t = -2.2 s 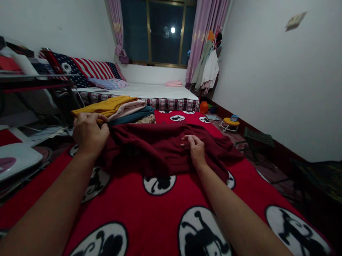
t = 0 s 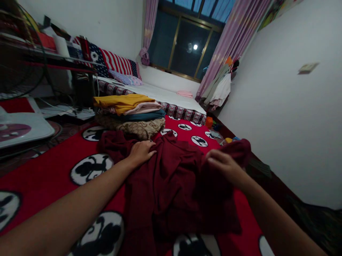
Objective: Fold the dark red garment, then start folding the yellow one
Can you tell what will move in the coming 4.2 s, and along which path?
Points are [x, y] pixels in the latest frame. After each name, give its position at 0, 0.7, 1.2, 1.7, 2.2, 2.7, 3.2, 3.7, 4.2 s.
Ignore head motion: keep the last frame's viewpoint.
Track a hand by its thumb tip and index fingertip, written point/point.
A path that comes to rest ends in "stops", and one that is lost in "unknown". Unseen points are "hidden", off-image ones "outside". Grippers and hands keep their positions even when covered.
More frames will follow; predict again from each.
dark red garment: [174, 181] [169, 186] [176, 205] [190, 187] [201, 173] [208, 171] [202, 170] [202, 157] [162, 167]
left hand: [156, 151]/[155, 146] [169, 161]/[174, 155] [187, 191]/[189, 187] [181, 177]/[182, 151] [166, 158]/[171, 160] [193, 145]/[191, 132] [170, 172]/[173, 167] [178, 164]/[185, 153] [137, 123]/[142, 123]
right hand: [215, 161]/[212, 162] [178, 150]/[187, 142] [176, 154]/[176, 152] unknown

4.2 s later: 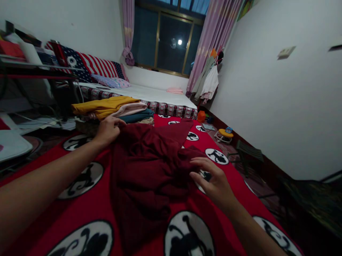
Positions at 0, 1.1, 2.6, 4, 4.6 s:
dark red garment: [150, 167] [160, 159] [163, 175] [168, 184] [168, 179]
left hand: [120, 126]/[126, 125] [153, 217]/[170, 190] [133, 137]/[142, 138] [160, 155]/[162, 140] [148, 137]/[148, 137]
right hand: [189, 176]/[188, 166] [194, 161]/[190, 155] [173, 166]/[169, 163] [184, 157]/[183, 150] [195, 142]/[194, 142]

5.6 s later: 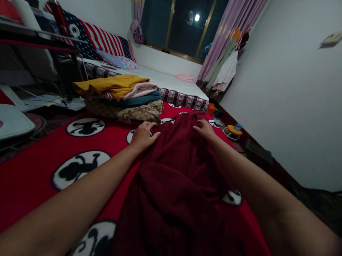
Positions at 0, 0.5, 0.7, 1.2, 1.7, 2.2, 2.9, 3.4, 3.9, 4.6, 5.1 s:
dark red garment: [176, 178] [181, 179] [181, 176] [179, 172] [180, 151] [184, 153] [193, 140] [173, 144] [177, 143] [175, 159] [174, 158]
left hand: [159, 133]/[157, 126] [163, 140]/[158, 129] [163, 140]/[158, 127] [169, 139]/[168, 125] [166, 113]/[168, 102] [167, 171]/[169, 151] [175, 222]/[181, 222] [156, 155]/[157, 138] [157, 155]/[164, 153] [148, 168]/[164, 166] [138, 167]/[162, 163]
right hand: [196, 129]/[198, 125] [232, 157]/[235, 162] [234, 156]/[238, 154] [196, 138]/[201, 131] [201, 119]/[207, 110] [190, 189]/[188, 163] [129, 174]/[115, 137] [208, 158]/[202, 144] [213, 152]/[207, 148] [217, 156]/[213, 146] [215, 153]/[211, 143]

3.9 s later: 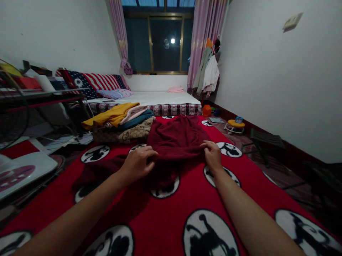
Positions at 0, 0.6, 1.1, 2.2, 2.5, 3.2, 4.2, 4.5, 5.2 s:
dark red garment: [170, 148] [172, 163] [172, 163] [179, 166] [181, 171] [183, 172] [183, 174] [183, 176] [182, 171]
left hand: [153, 162]/[159, 159] [148, 175]/[162, 171] [140, 176]/[160, 168] [138, 185]/[154, 184] [138, 198]/[158, 202] [157, 156]/[163, 153] [159, 128]/[161, 128] [174, 137]/[173, 131] [163, 152]/[161, 147]
right hand: [206, 148]/[200, 146] [212, 152]/[206, 143] [211, 150]/[205, 141] unknown

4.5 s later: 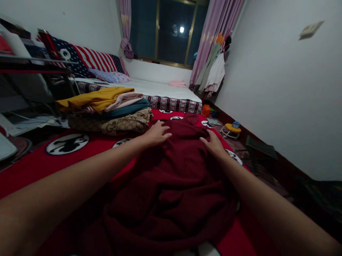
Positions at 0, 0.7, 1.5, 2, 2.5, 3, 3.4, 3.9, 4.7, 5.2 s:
dark red garment: [174, 181] [173, 176] [169, 176] [174, 178] [175, 180] [173, 178] stops
left hand: [170, 136]/[169, 128] [155, 153]/[153, 145] [142, 149]/[141, 149] [155, 196]/[158, 188] [154, 211]/[158, 207] [161, 163]/[163, 152] [160, 161]/[159, 150] [158, 158]/[155, 150] [158, 159]/[156, 150] [160, 156]/[156, 145]
right hand: [199, 140]/[202, 131] [206, 155]/[206, 149] [210, 153]/[208, 149] [200, 161]/[203, 166] [206, 157]/[205, 162] [215, 156]/[222, 150] [215, 156]/[217, 150] [214, 156]/[221, 150] [214, 156]/[218, 152] unknown

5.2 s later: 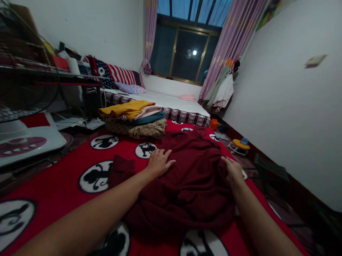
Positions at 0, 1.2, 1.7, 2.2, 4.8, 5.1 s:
dark red garment: [184, 179] [170, 180] [186, 198] [232, 190] [171, 194] [159, 182]
left hand: [174, 159]/[171, 151] [173, 161]/[171, 158] [175, 161]/[198, 152] [209, 187]/[205, 179] [139, 170]/[143, 169] [145, 138]/[140, 129]

